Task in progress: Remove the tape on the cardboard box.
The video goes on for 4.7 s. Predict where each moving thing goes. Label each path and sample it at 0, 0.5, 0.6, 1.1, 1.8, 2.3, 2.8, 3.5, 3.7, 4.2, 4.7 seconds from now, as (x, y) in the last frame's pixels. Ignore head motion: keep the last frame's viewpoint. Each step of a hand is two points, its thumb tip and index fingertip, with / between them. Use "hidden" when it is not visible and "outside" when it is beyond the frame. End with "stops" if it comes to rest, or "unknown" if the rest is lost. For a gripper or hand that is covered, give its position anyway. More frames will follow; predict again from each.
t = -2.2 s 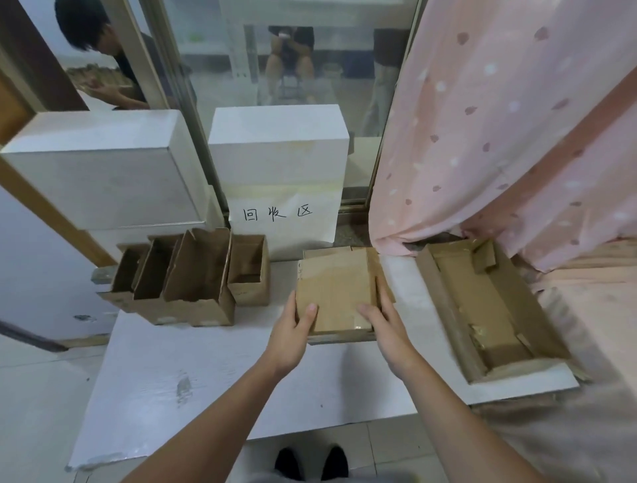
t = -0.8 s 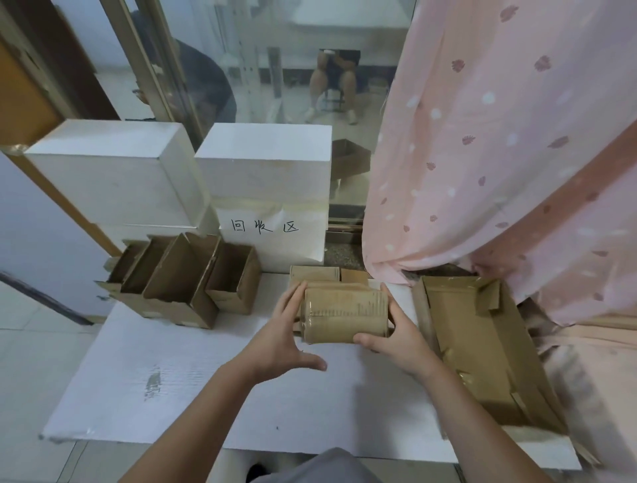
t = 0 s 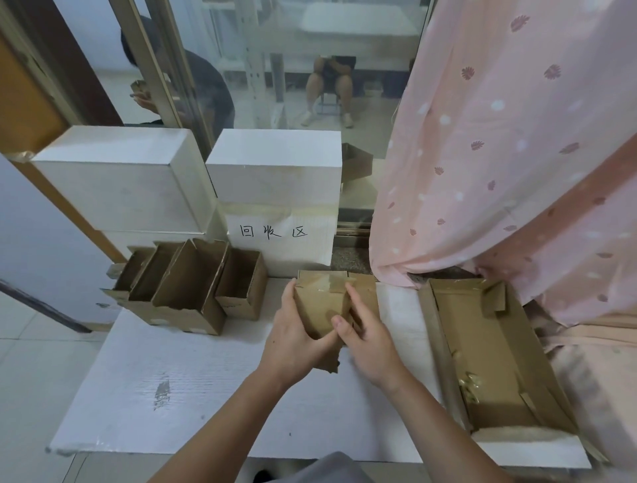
small brown cardboard box: (322, 317) (328, 317) (328, 321) (325, 330) (327, 336) (328, 336) (327, 342) (323, 345) (319, 346) (316, 342) (314, 343)
strip of clear packing tape: (323, 286) (330, 299) (329, 302) (327, 312) (332, 320) (330, 318) (332, 314) (322, 318) (317, 316) stops
left hand: (345, 325)/(295, 277) (347, 337)/(304, 274) (350, 339)/(303, 276) (341, 342)/(299, 278) (339, 355)/(309, 285) (346, 355)/(313, 288) (344, 352)/(312, 284) (342, 361)/(308, 291) (340, 357)/(304, 290) (336, 356)/(300, 289) (328, 370)/(303, 291)
right hand: (333, 315)/(342, 282) (325, 318)/(336, 291) (325, 317)/(331, 294) (320, 334)/(328, 301) (321, 343)/(333, 314) (336, 314)/(335, 311) (328, 320)/(339, 316) (334, 312)/(331, 318) (319, 325)/(317, 324) (328, 316)/(320, 315) (325, 316)/(315, 313)

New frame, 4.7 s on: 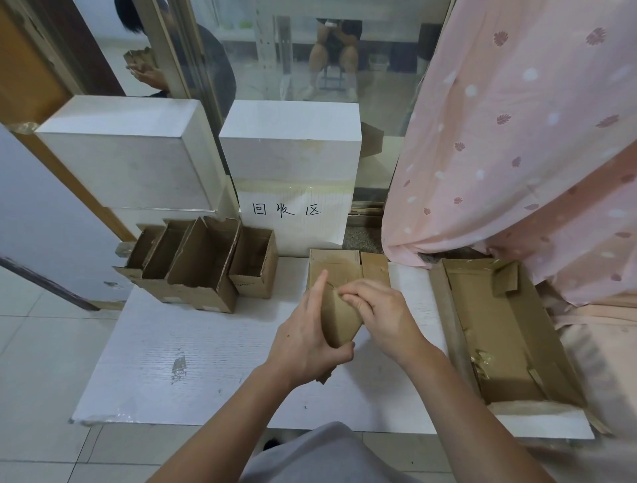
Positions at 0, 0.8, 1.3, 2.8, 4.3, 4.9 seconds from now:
small brown cardboard box: (337, 321) (328, 328) (322, 320) (324, 318) (318, 321) (320, 324)
strip of clear packing tape: (335, 294) (333, 307) (328, 297) (327, 296) (323, 298) (328, 304)
left hand: (352, 346)/(325, 269) (348, 342)/(328, 293) (345, 331)/(320, 285) (345, 330)/(324, 281) (344, 330)/(315, 281) (341, 340)/(320, 288)
right hand: (347, 294)/(338, 291) (339, 304)/(335, 303) (322, 310)/(324, 283) (326, 305)/(323, 299) (333, 303)/(334, 311) (343, 302)/(332, 298)

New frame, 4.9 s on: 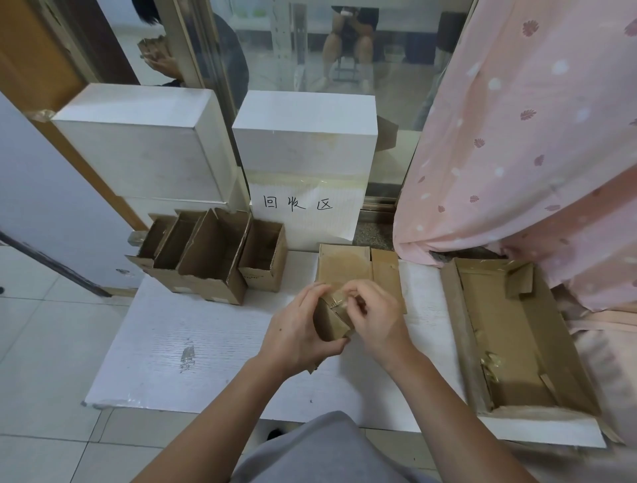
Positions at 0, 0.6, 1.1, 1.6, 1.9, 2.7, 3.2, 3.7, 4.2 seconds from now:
small brown cardboard box: (329, 321) (331, 321) (328, 321) (329, 324) (326, 324) (332, 322) (327, 329) (320, 333) (319, 329)
strip of clear packing tape: (338, 301) (339, 302) (338, 296) (338, 301) (338, 297) (343, 301) (327, 310) (319, 323) (329, 317)
left hand: (350, 338)/(331, 285) (349, 342)/(334, 286) (347, 342)/(330, 288) (343, 344)/(327, 299) (342, 345)/(325, 299) (348, 346)/(329, 297) (337, 349)/(322, 300) (327, 359)/(308, 312) (335, 351)/(307, 311)
right hand: (353, 299)/(342, 295) (346, 302)/(339, 292) (335, 306)/(341, 295) (344, 311)/(346, 314) (337, 311)/(331, 311) (349, 300)/(351, 304) (328, 322)/(328, 323) (318, 335)/(310, 331) (325, 329)/(328, 337)

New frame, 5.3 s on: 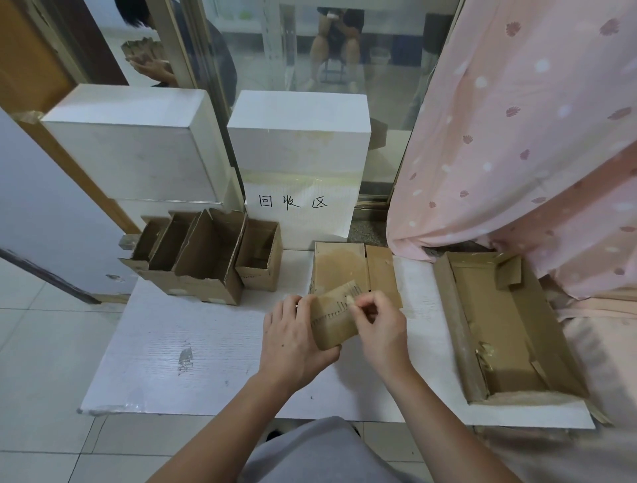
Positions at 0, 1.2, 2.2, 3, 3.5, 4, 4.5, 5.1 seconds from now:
small brown cardboard box: (328, 319) (326, 320) (324, 318) (334, 335) (322, 310) (320, 325) (314, 323) (319, 323)
strip of clear packing tape: (347, 301) (339, 297) (343, 304) (344, 311) (340, 302) (336, 309) (318, 305) (328, 312)
left hand: (339, 347)/(315, 300) (349, 335)/(319, 300) (349, 335)/(309, 297) (352, 358)/(328, 312) (344, 328)/(306, 291) (349, 338)/(315, 295) (341, 332)/(307, 294) (344, 338)/(313, 295)
right hand: (352, 307)/(356, 310) (346, 298)/(344, 298) (348, 306)/(350, 307) (344, 305)/(352, 307) (340, 309)/(337, 297) (345, 312)/(335, 305) (329, 314)/(323, 302) (335, 311)/(331, 310)

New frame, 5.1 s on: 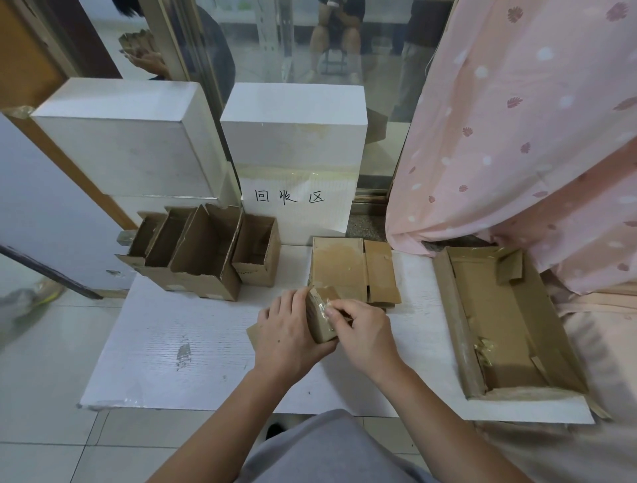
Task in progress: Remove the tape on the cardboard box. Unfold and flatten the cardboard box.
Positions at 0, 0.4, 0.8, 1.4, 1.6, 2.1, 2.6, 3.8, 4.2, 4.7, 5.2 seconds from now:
small brown cardboard box: (315, 320) (312, 318) (329, 320) (403, 345) (421, 356) (433, 365) (408, 359) (347, 341) (338, 330) (335, 321) (330, 328)
strip of clear packing tape: (324, 309) (342, 295) (354, 301) (424, 330) (460, 341) (489, 351) stops
left hand: (339, 335)/(308, 291) (335, 335)/(302, 290) (354, 337)/(324, 288) (433, 365)/(405, 314) (454, 382)/(423, 330) (464, 390)/(438, 342) (442, 385)/(417, 335) (336, 369)/(333, 317) (331, 359)/(311, 301) (325, 317)/(301, 288) (311, 321)/(300, 298)
right hand: (330, 308)/(326, 307) (346, 293)/(344, 294) (349, 308)/(352, 301) (427, 336)/(432, 328) (469, 354)/(464, 341) (500, 356)/(502, 344) (458, 348)/(448, 324) (363, 323)/(368, 321) (345, 359)/(355, 299) (348, 318)/(367, 285) (349, 321)/(361, 294)

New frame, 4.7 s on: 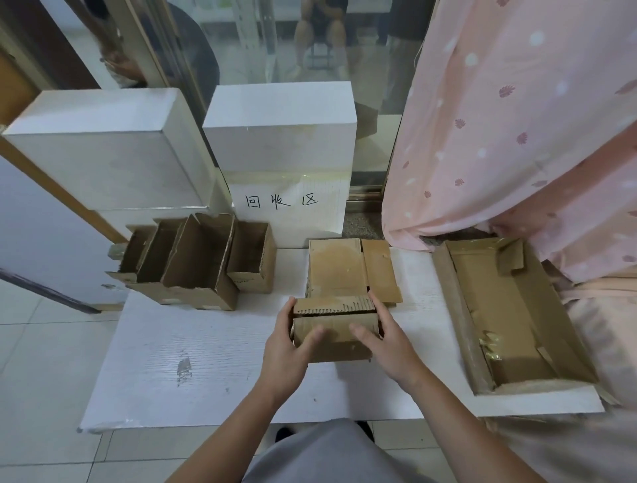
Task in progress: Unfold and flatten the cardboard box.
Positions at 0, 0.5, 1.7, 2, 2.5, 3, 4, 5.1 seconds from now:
small brown cardboard box: (335, 329) (332, 337) (349, 349) (351, 348) (350, 351) (349, 350) (344, 347) (366, 341)
left hand: (325, 326)/(299, 297) (311, 330)/(298, 307) (342, 378)/(313, 311) (346, 393)/(311, 305) (349, 369)/(313, 304) (327, 346)/(313, 302) (336, 349)/(313, 296) (347, 337)/(322, 287)
right hand: (349, 326)/(367, 289) (350, 329)/(361, 298) (360, 380)/(378, 314) (359, 390)/(379, 312) (355, 400)/(380, 313) (359, 388)/(381, 312) (382, 342)/(386, 303) (395, 322)/(397, 301)

